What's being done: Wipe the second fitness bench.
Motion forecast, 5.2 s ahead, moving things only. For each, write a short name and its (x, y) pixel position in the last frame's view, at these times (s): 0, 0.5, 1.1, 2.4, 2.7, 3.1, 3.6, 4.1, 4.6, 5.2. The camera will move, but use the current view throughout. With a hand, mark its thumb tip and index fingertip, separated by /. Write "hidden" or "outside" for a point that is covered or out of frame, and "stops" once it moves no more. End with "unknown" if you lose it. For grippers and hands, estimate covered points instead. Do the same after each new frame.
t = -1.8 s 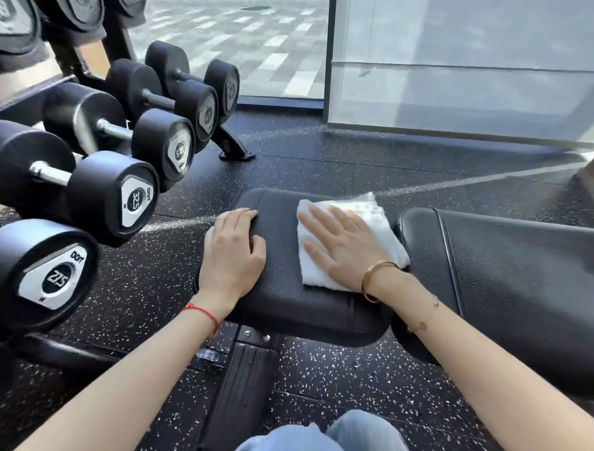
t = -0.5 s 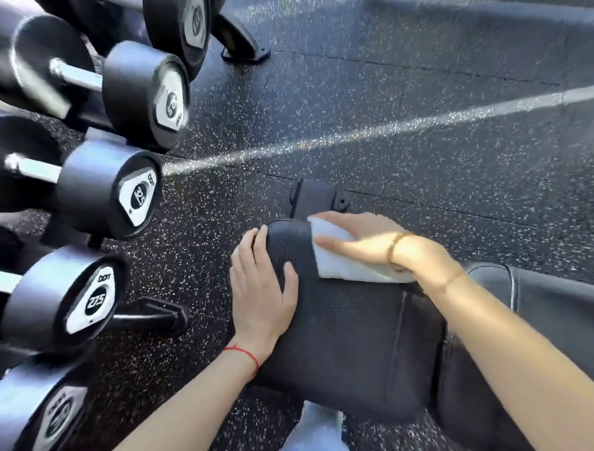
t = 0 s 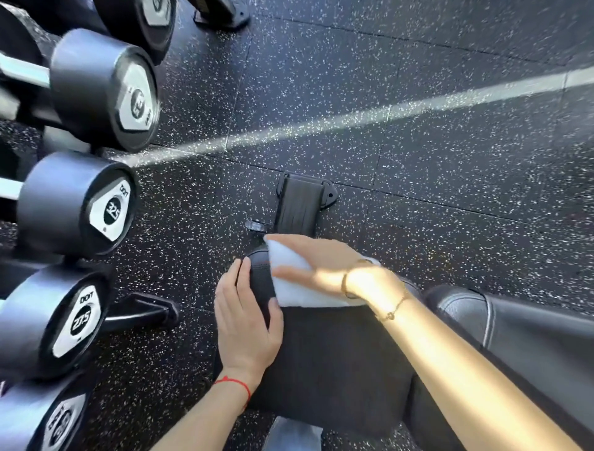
white towel: (317, 274) (336, 281) (375, 377) (311, 392) (348, 409) (372, 433) (380, 381) (366, 370) (355, 376) (354, 416)
left hand: (267, 298)/(242, 264) (268, 297)/(240, 263) (269, 297)/(243, 265) (238, 355)/(254, 331) (241, 355)/(255, 333) (243, 355)/(255, 334) (246, 356)/(255, 336) (248, 358)/(256, 339) (245, 357)/(252, 338) (241, 363)/(253, 339)
right hand: (274, 264)/(267, 235) (305, 251)/(319, 228) (322, 382)/(336, 335) (264, 397)/(276, 371) (286, 400)/(313, 377) (318, 421)/(341, 396) (344, 374)/(354, 335) (330, 365)/(332, 327) (316, 370)/(315, 333) (302, 417)/(314, 382)

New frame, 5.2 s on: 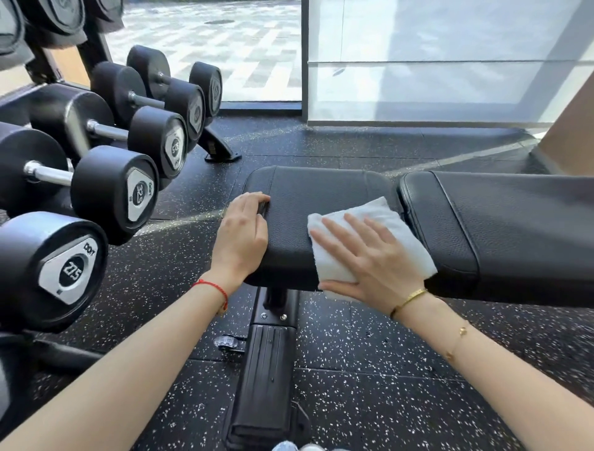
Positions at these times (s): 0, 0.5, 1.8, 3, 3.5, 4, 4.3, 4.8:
white towel: (369, 246) (376, 255) (333, 210) (378, 252) (381, 259) (327, 216) (368, 213) (340, 212)
left hand: (256, 217)/(265, 201) (255, 216)/(267, 200) (269, 217)/(266, 196) (260, 218)/(262, 199) stops
right hand: (323, 282)/(325, 232) (328, 280)/(338, 234) (296, 204)/(285, 185) (328, 281)/(332, 232) (333, 279)/(348, 235) (289, 205)/(287, 181) (338, 193)/(334, 173) (307, 214)/(311, 183)

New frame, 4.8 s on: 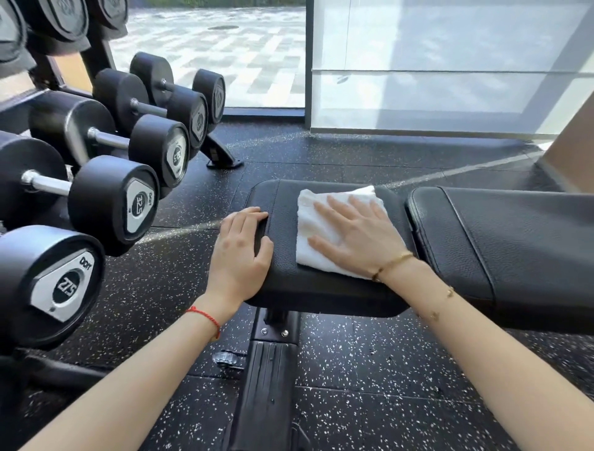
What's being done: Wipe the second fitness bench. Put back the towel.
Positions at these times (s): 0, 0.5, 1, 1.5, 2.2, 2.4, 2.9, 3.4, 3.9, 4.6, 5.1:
white towel: (346, 232) (346, 232) (429, 119) hidden hidden hidden hidden hidden hidden hidden hidden
left hand: (264, 236)/(265, 217) (267, 236)/(264, 214) (239, 107)/(244, 91) unknown
right hand: (311, 235)/(316, 200) (319, 230)/(318, 214) (388, 98)/(383, 88) unknown

